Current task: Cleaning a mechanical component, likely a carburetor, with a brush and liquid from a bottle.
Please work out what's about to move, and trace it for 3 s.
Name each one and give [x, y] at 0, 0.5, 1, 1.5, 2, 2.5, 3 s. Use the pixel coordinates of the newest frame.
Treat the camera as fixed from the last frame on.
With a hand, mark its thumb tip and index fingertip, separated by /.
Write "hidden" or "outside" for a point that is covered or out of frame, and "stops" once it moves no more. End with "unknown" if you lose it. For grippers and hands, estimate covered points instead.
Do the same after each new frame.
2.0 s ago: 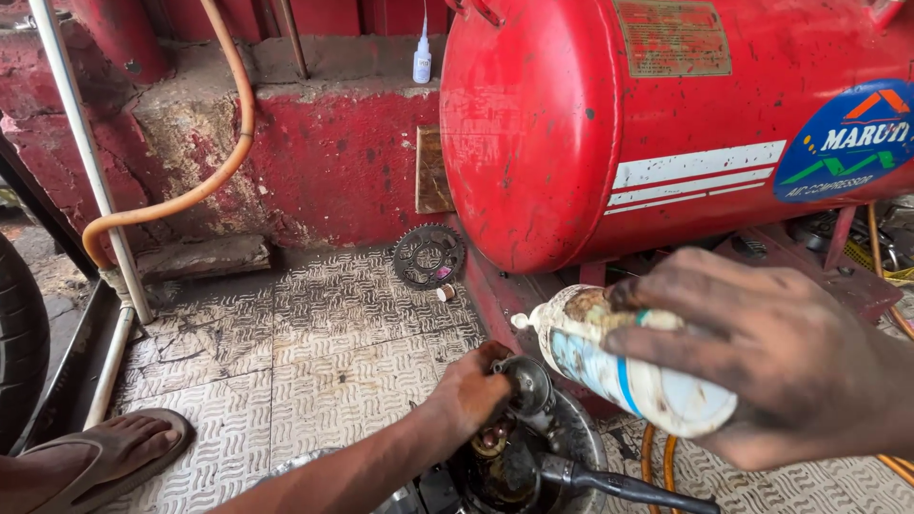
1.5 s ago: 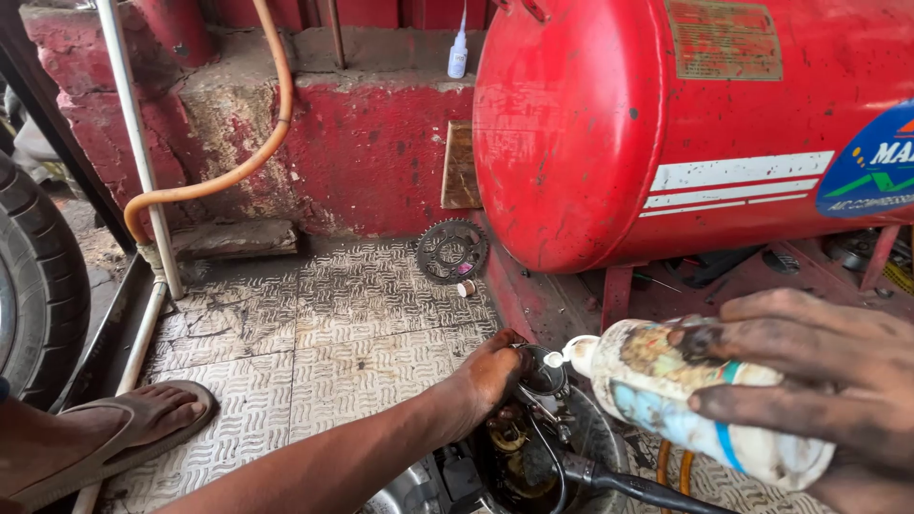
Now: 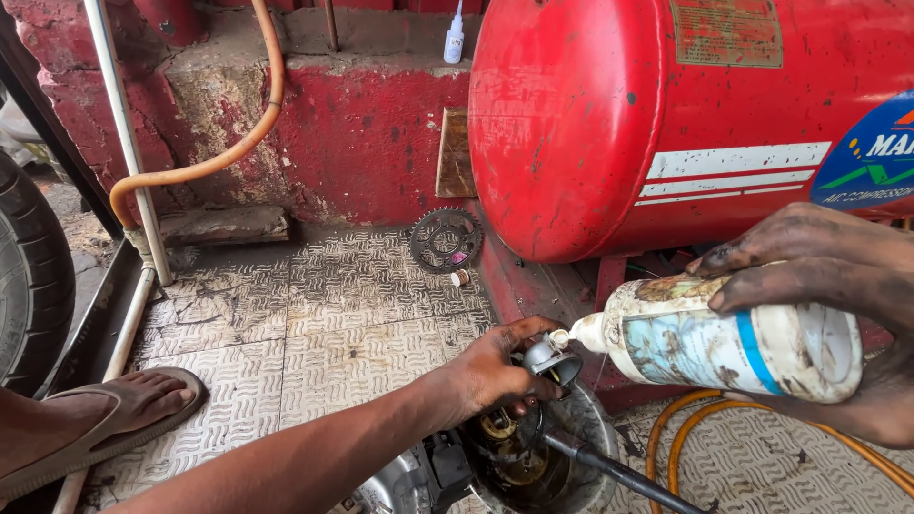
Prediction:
white squeeze bottle with blue label: [721, 340] [724, 321] [732, 322] [732, 326] [732, 334] [711, 337] [722, 343]
left hand: [555, 397]/[570, 347] [527, 336]/[552, 323] [555, 358]/[565, 347] [560, 348]/[562, 335] [553, 349]/[553, 333] [541, 327]/[548, 334] [552, 351]/[551, 340]
right hand: [746, 392]/[719, 293] [743, 366]/[733, 268] [778, 269]/[730, 278] [782, 276]/[727, 283] [782, 355]/[730, 309] [722, 403]/[710, 317] [737, 399]/[713, 312]

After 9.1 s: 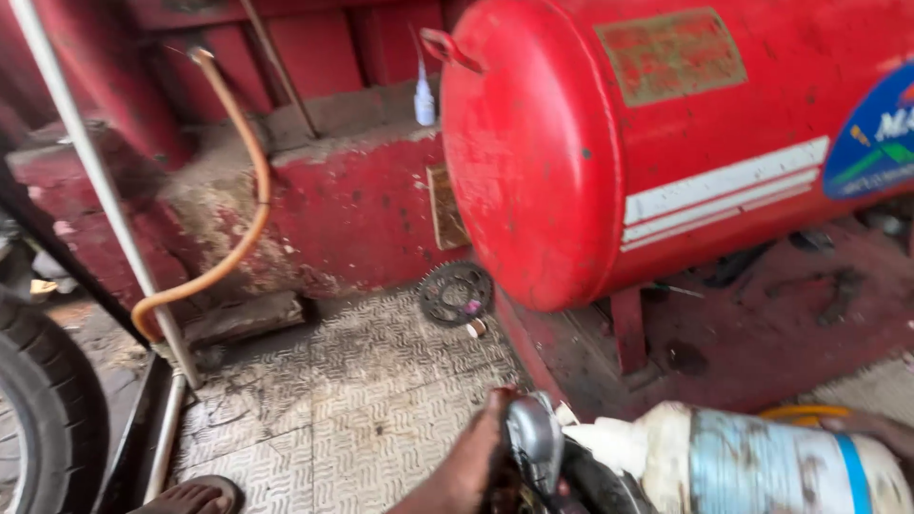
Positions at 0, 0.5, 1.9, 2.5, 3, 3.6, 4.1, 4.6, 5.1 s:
white squeeze bottle with blue label: hidden hidden [885, 432] [862, 437] [802, 409] [827, 361] [845, 368] [878, 366] [896, 365]
small round metal component with black cable: [531, 433] [543, 448] [579, 344] [559, 322] [555, 322] [562, 321] [575, 310] [591, 311] [587, 312]
left hand: [491, 385]/[538, 403] [522, 397]/[535, 415] [611, 363]/[568, 306] [592, 314]/[534, 314] [588, 310]/[532, 316] [580, 352]/[556, 321] [596, 363]/[581, 299] [615, 368]/[562, 282] [618, 360]/[563, 299]

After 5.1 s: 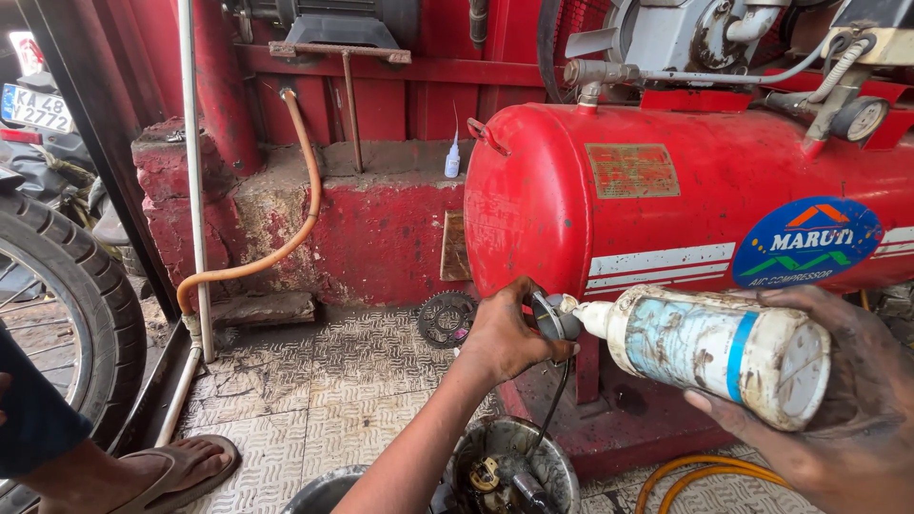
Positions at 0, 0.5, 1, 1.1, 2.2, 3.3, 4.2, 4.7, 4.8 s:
white squeeze bottle with blue label: [710, 347] [714, 347] [699, 356] [692, 357] [677, 339] [683, 353] [667, 331] [665, 343] [671, 343]
small round metal component with black cable: [556, 318] [555, 323] [550, 326] [552, 330] [555, 335] [541, 321] [544, 340] stops
left hand: [571, 353]/[541, 308] [571, 361]/[542, 306] [563, 361]/[549, 298] [565, 365]/[547, 300] [565, 375]/[543, 323] [548, 356]/[537, 311] [545, 375]/[541, 314] stops
right hand: [701, 394]/[780, 288] [705, 397]/[785, 289] [688, 405]/[737, 303] [684, 405]/[728, 308] [669, 383]/[727, 292] [681, 402]/[725, 287] [660, 372]/[706, 274] [658, 386]/[706, 290] [661, 381]/[706, 286]

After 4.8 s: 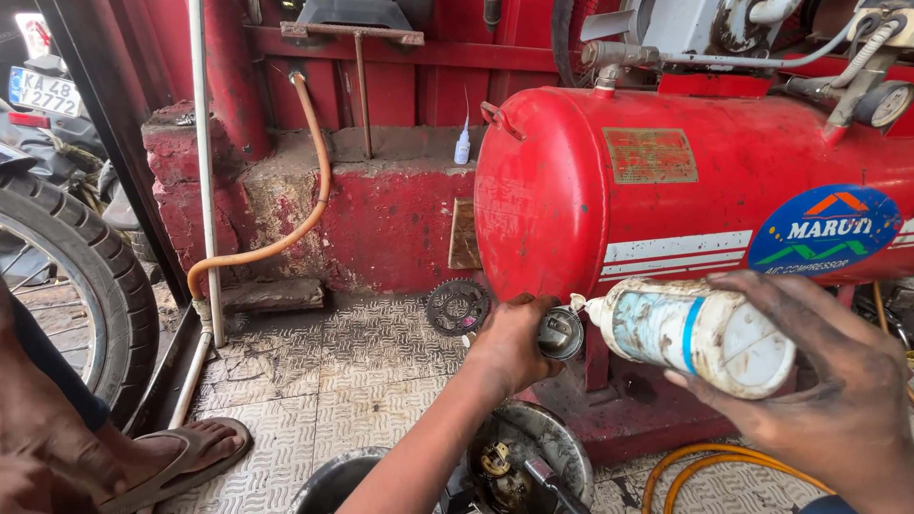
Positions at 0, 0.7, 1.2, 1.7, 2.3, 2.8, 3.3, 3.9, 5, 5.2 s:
white squeeze bottle with blue label: [693, 333] [690, 303] [775, 279] [787, 285] [819, 293] [795, 275] [639, 266] [654, 254] [594, 282] [585, 285]
small round metal component with black cable: [557, 333] [550, 349] hidden hidden hidden [578, 384] [550, 379] [539, 363] [524, 372] [518, 369]
left hand: [556, 370]/[555, 301] [543, 380]/[558, 297] [548, 400]/[606, 395] [543, 439]/[614, 431] [534, 419]/[601, 428] [562, 412]/[588, 341] [572, 421]/[531, 362] [570, 385]/[520, 326] [533, 350]/[526, 353] [525, 348]/[507, 344]
right hand: [682, 371]/[731, 275] [712, 332]/[753, 254] [824, 281]/[816, 253] [841, 289]/[834, 255] [867, 297]/[856, 271] [853, 234]/[839, 221] [622, 251]/[644, 203] [638, 242]/[661, 192] [573, 265]/[587, 228] [555, 277]/[577, 238]

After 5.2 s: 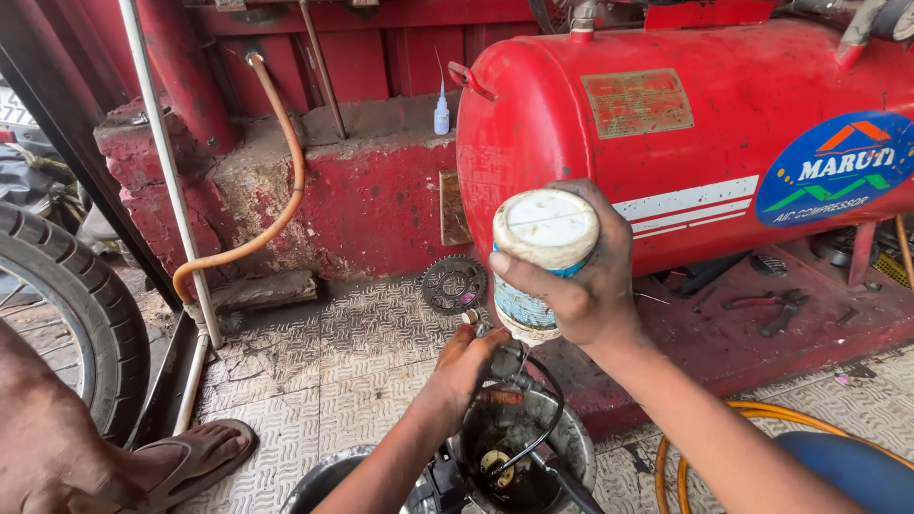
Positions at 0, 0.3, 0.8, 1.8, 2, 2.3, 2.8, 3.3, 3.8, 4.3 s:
white squeeze bottle with blue label: [540, 266] [529, 282] [544, 272] [537, 264] [533, 266] [529, 268] [546, 265] [548, 264] [562, 261] [560, 263]
small round metal component with black cable: [498, 353] [495, 356] [501, 363] [509, 369] [509, 370] [507, 371] [502, 362] [505, 362] [500, 351] [496, 345]
left hand: [502, 331]/[487, 326] [498, 328]/[490, 319] [525, 395]/[511, 341] [528, 395]/[505, 360] [530, 396]/[505, 357] [530, 400]/[500, 354] [513, 400]/[510, 345] [515, 393]/[498, 326] [518, 389]/[511, 332] [515, 354]/[479, 328]
right hand: [505, 260]/[529, 212] [494, 281]/[523, 231] [512, 266]/[534, 225] [502, 278]/[528, 209] [497, 284]/[528, 215] [493, 287]/[525, 210] [514, 267]/[540, 202] [517, 267]/[540, 205] [531, 256]/[556, 200] [535, 254]/[550, 203]

